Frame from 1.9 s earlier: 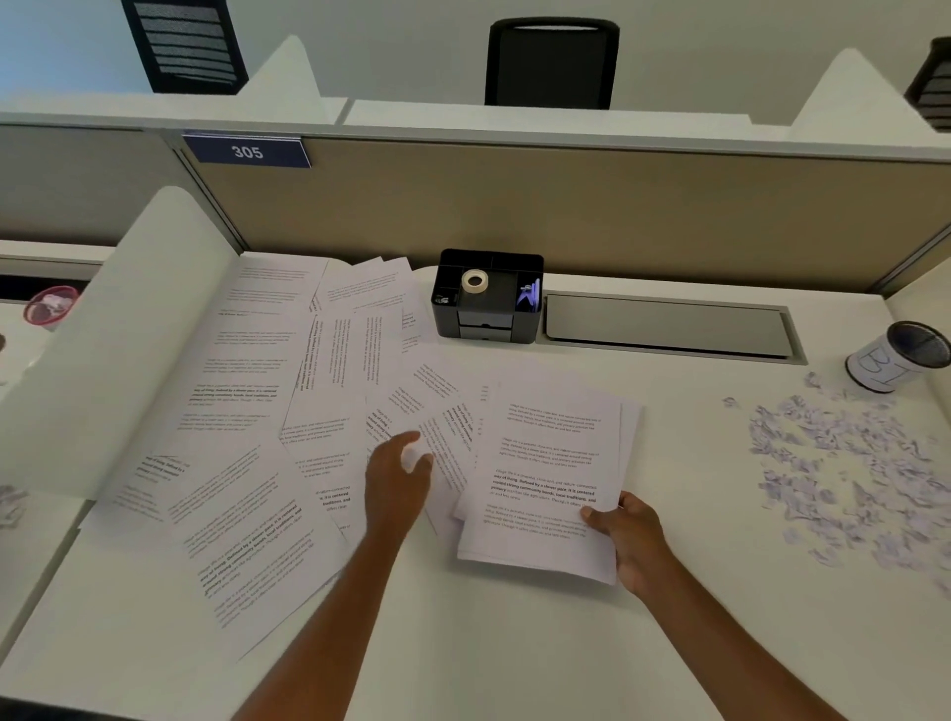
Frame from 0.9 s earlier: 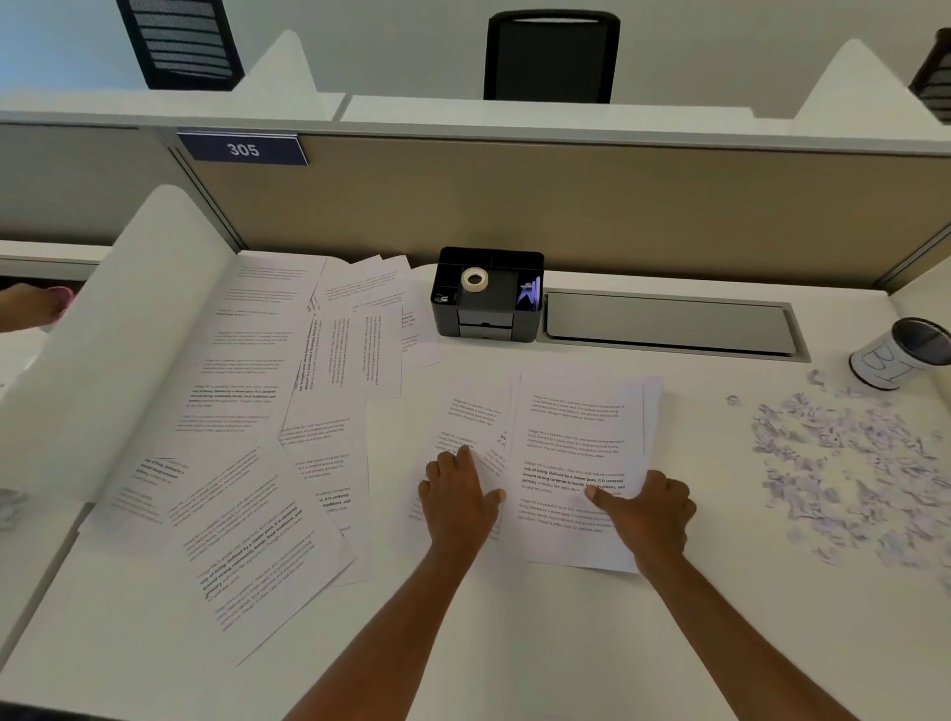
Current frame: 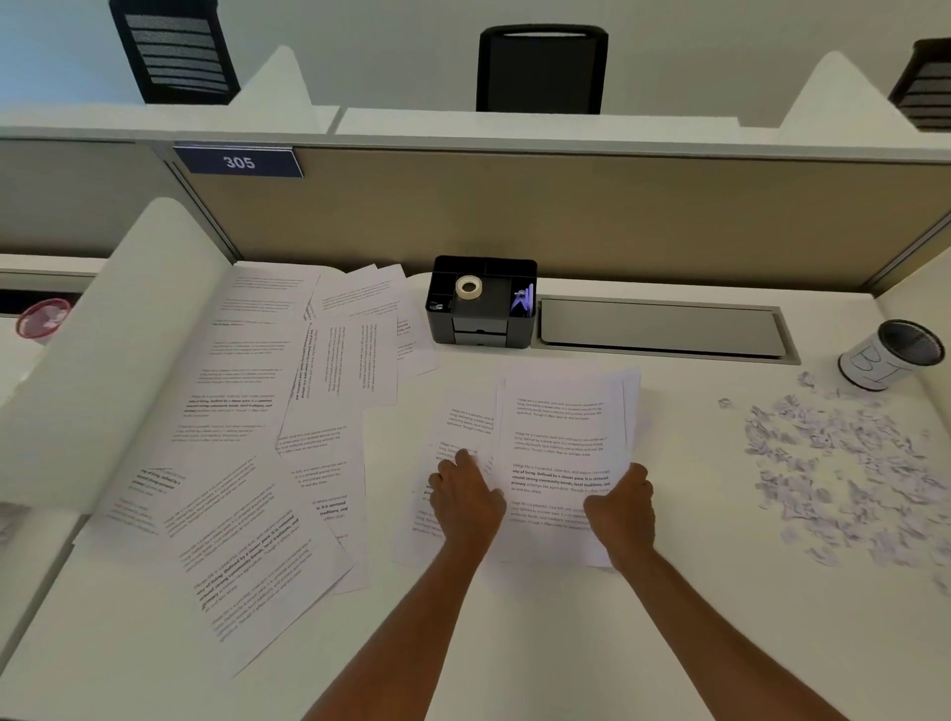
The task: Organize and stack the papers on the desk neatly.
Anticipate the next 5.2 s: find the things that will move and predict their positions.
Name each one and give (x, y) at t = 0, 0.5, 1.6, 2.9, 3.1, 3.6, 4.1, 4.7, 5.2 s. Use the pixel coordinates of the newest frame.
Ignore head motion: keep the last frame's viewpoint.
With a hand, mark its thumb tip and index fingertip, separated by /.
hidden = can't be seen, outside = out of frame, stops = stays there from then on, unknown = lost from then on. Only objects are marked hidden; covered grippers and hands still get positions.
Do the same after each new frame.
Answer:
stack of printed papers: (562, 465) (563, 467) (512, 513) (517, 522) (522, 534) (530, 539) (552, 459) (556, 472) (557, 488)
loose printed sheets: (453, 461) (447, 464) (430, 472) hidden hidden hidden hidden hidden hidden
left hand: (494, 493)/(466, 461) (517, 467)/(493, 465) (455, 531)/(431, 514) (461, 516)/(442, 519) (463, 521)/(466, 516) (503, 555)/(498, 523) (500, 511)/(493, 476) (503, 472)/(489, 439) (505, 467)/(491, 433)
right hand: (595, 507)/(622, 479) (598, 520)/(603, 502) (561, 546)/(562, 523) (566, 548)/(565, 515) (572, 552)/(571, 515) (572, 555)/(569, 522) (592, 508)/(590, 469) (589, 478)/(593, 445) (599, 471)/(604, 438)

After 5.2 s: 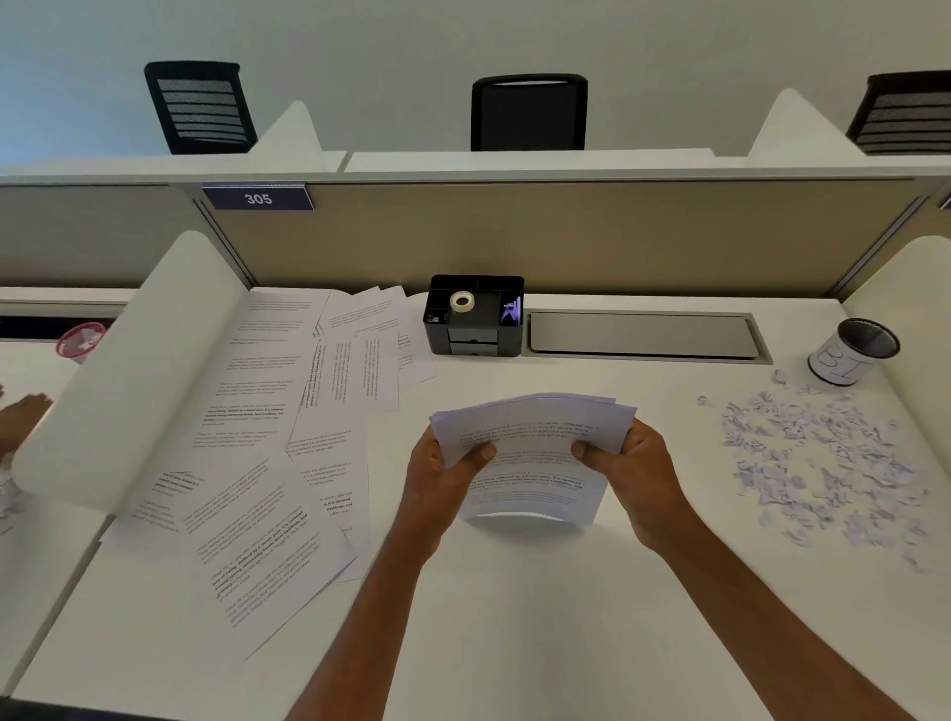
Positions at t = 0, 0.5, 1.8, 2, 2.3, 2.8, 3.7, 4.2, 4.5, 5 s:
stack of printed papers: (532, 455) (532, 460) (529, 441) (536, 443) (554, 468) (557, 482) stops
bunch of printed papers: (260, 546) (260, 546) (260, 546) (260, 546) (260, 546) (260, 546) (260, 546) (264, 525) (273, 519) (303, 520)
left hand: (490, 446)/(477, 416) (486, 447)/(481, 421) (480, 487)/(480, 462) (490, 486)/(492, 464) (509, 500)/(505, 490) (508, 520)/(484, 503) (341, 535)/(337, 523) (291, 548)/(287, 536) (296, 541)/(296, 532) (228, 525)/(210, 502)
right hand: (574, 447)/(577, 418) (582, 437)/(590, 408) (583, 489)/(577, 475) (592, 487)/(588, 473) (606, 504)/(605, 490) (609, 510)/(623, 492) (417, 516)/(428, 496) (325, 531)/(363, 508) (312, 527)/(346, 506) (362, 527)/(373, 516)

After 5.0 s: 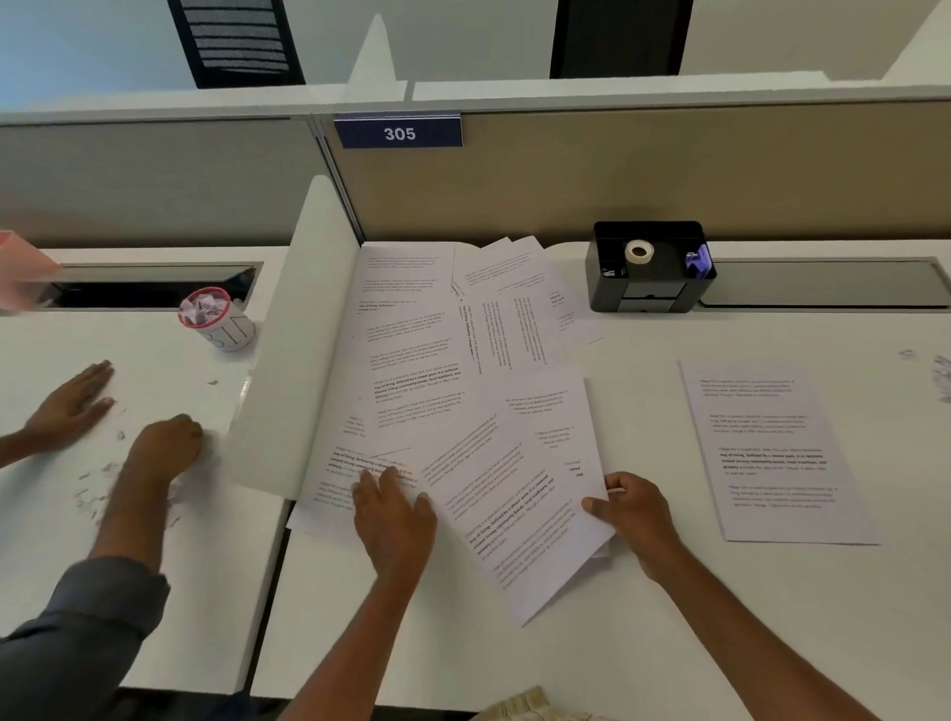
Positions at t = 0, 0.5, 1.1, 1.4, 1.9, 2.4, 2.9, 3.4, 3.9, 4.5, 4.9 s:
bunch of printed papers: (508, 498) (529, 490) (526, 491) (531, 488) (550, 487) (582, 510) (591, 509) (595, 523) (601, 436) (610, 422) (601, 420)
left hand: (423, 506)/(396, 482) (480, 495)/(457, 469) (488, 513)/(449, 479) (512, 524)/(475, 485) (506, 500)/(466, 483) (553, 502)/(546, 479) (561, 517)/(544, 490) (555, 501)/(551, 480) (559, 453)/(557, 424) (565, 417)/(548, 386) (545, 431)/(540, 409)
right hand: (586, 504)/(594, 491) (617, 491)/(621, 482) (601, 493)/(611, 486) (585, 489)/(599, 477) (598, 511)/(603, 486) (635, 515)/(628, 506) (642, 495)/(640, 495) (636, 526)/(622, 488) (647, 477)/(653, 438) (640, 443)/(649, 403) (623, 475)/(625, 436)

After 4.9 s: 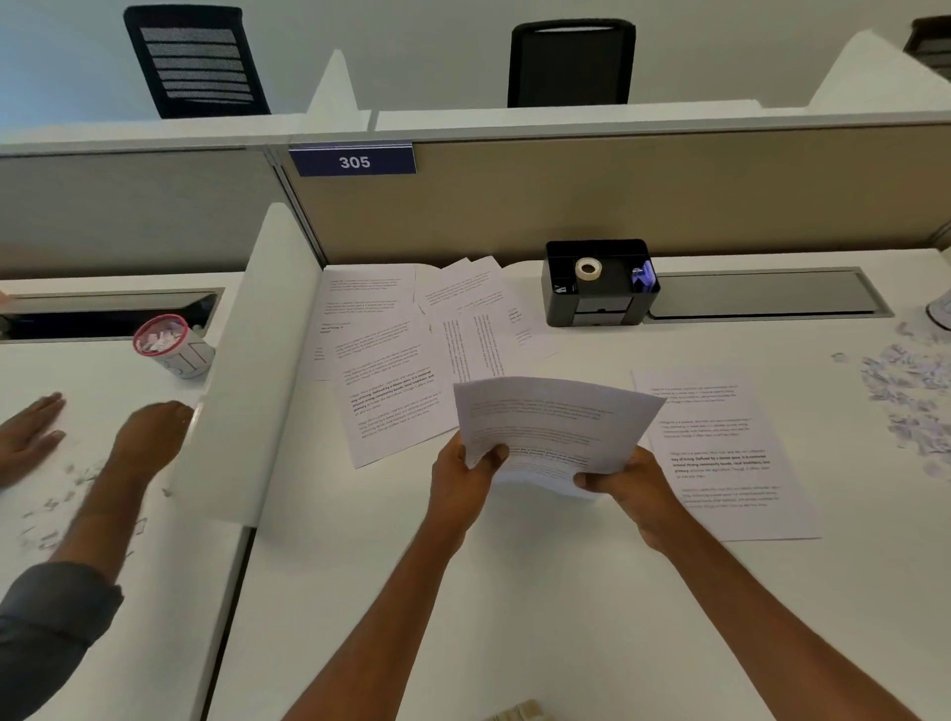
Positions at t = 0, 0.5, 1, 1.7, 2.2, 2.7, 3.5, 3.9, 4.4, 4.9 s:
bunch of printed papers: (553, 431) (458, 412) (404, 384) (404, 374) (417, 339) (457, 339) (456, 337) (453, 338) (460, 350) (512, 419)
printed paper sheet: (473, 346) (473, 346) (473, 346) (473, 346) (479, 327) (391, 356) (399, 351) (395, 350) (412, 367) (455, 464)
left hand: (497, 444)/(493, 422) (432, 430)/(425, 415) (381, 422)/(359, 420) (388, 414)/(364, 412) (398, 392)/(379, 390) (434, 385)/(422, 369) (443, 395)/(419, 379) (442, 400)/(409, 377) (452, 411)/(428, 390) (453, 478)/(453, 470)
right hand: (575, 483)/(577, 445) (525, 461)/(525, 452) (462, 409)/(463, 400) (441, 409)/(463, 380) (472, 377)/(480, 363) (509, 367)/(523, 358) (501, 367)/(522, 349) (485, 361)/(509, 340) (508, 370)/(516, 351) (562, 450)/(570, 423)

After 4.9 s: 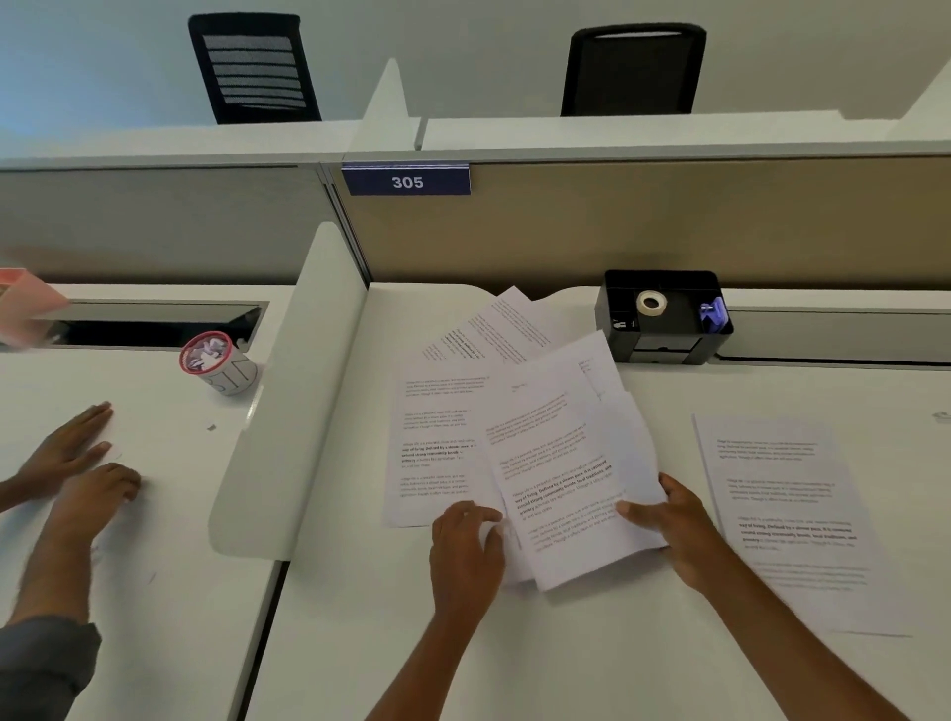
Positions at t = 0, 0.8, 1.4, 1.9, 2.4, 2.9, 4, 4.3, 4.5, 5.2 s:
bunch of printed papers: (562, 468) (627, 536) (596, 527) (589, 553) (584, 551) (584, 512) (600, 516) (590, 530) (591, 536) (571, 509)
printed paper sheet: (498, 513) (543, 602) (497, 535) (485, 540) (489, 530) (503, 543) (433, 413) (477, 397) (507, 439) (558, 494)
left hand: (496, 529)/(496, 520) (531, 544)/(527, 538) (480, 503)/(487, 493) (475, 489)/(490, 488) (469, 477)/(488, 486) (432, 468)/(457, 474) (319, 418)/(340, 398) (412, 457)/(419, 439) (487, 507)/(482, 491) (526, 552)/(509, 543)
right hand: (618, 510)/(626, 477) (700, 586)/(699, 534) (657, 591)/(654, 550) (634, 597)/(622, 562) (623, 566)/(602, 550) (610, 549)/(593, 532) (625, 559)/(628, 533) (614, 564)/(617, 537) (609, 567)/(612, 537) (599, 546)/(605, 518)

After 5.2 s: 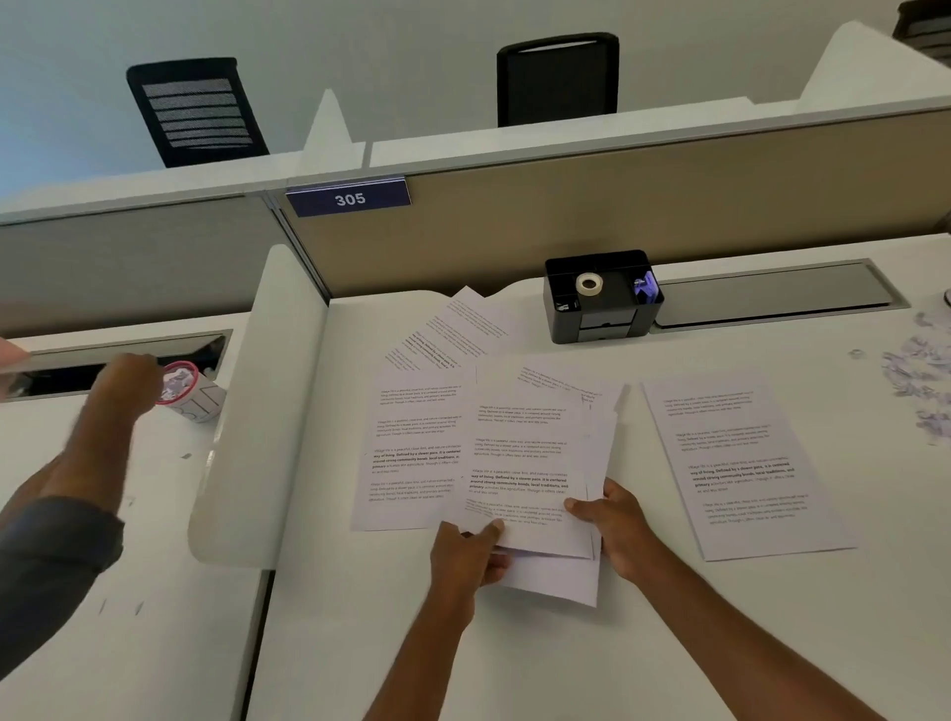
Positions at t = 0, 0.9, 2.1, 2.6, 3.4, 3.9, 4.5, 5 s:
bunch of printed papers: (535, 479) (487, 456) (466, 418) (446, 363) (456, 365) (474, 396) (562, 410) (615, 392)
printed paper sheet: (412, 449) (386, 413) hidden hidden hidden hidden hidden hidden
left hand: (497, 524)/(482, 519) (443, 476)/(400, 452) (435, 408)/(428, 403) (423, 356)/(410, 346) (432, 361)/(422, 350) (449, 396)/(447, 393) (517, 422)/(510, 401) (577, 435)/(570, 417)
right hand: (564, 508)/(568, 483) (523, 472)/(527, 452) (491, 421)/(499, 401) (484, 383)/(481, 372) (476, 360)/(485, 358) (500, 395)/(502, 372) (602, 418)/(600, 387) (668, 428)/(665, 395)

